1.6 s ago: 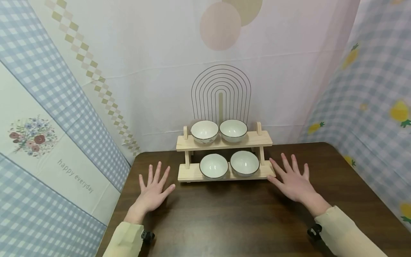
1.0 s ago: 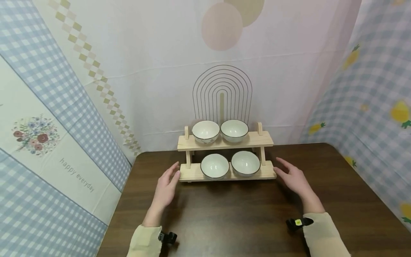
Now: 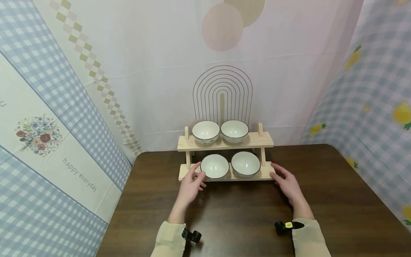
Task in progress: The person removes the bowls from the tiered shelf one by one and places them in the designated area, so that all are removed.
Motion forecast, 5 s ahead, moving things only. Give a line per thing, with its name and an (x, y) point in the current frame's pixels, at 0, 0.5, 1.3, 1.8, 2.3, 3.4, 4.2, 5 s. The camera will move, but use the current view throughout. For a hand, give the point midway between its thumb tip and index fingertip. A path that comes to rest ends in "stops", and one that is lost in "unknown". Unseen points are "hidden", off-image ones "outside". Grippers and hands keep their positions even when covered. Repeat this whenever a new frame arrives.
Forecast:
white ceramic bowl with dark rim: (215, 167) (214, 167) (215, 167) (215, 170) (226, 183) (263, 200) (270, 202) (273, 202)
left hand: (204, 167) (206, 166) (206, 166) (206, 168) (216, 176) (254, 189) (262, 190) (265, 190)

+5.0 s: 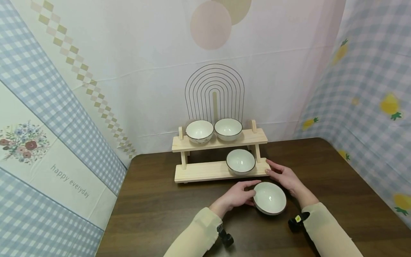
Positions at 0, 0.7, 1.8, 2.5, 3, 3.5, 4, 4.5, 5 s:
left hand: (261, 187) (258, 185) (240, 182) (228, 168) (228, 160) (229, 156) stops

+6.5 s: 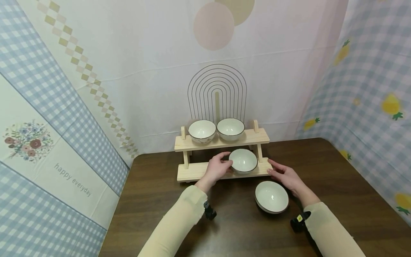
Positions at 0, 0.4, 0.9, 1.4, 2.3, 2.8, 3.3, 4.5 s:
white ceramic bowl with dark rim: (243, 161) (243, 162) (243, 162) (243, 162) (243, 164) (241, 167) (238, 178) (232, 198)
left hand: (233, 157) (233, 157) (233, 158) (232, 158) (233, 159) (230, 162) (228, 172) (224, 188)

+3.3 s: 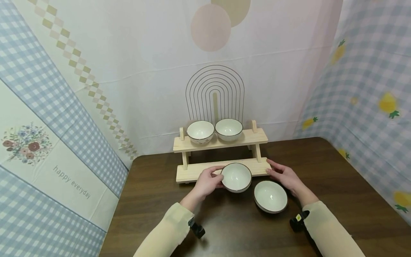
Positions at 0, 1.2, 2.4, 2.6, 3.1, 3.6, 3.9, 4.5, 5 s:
white ceramic bowl with dark rim: (236, 178) (231, 198) (236, 200) stops
left hand: (227, 172) (223, 188) (227, 190) (228, 190) (228, 191) (228, 190) (229, 191) (229, 191) (217, 180)

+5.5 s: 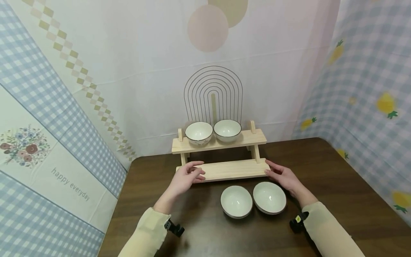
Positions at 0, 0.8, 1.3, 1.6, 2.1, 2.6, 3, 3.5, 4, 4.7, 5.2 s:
left hand: (205, 166) (192, 148) (187, 137) (188, 134) stops

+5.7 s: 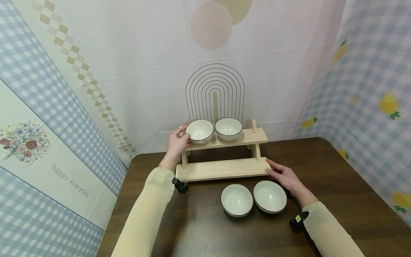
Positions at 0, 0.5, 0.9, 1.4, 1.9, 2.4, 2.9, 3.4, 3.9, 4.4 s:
white ceramic bowl with dark rim: (200, 131) (199, 131) (197, 132) (196, 137) (197, 150) (198, 169) (199, 187) (200, 201) (201, 203) (204, 204)
left hand: (190, 131) (189, 132) (187, 134) (187, 138) (187, 151) (189, 166) (190, 181) (193, 192) (195, 193) (197, 193)

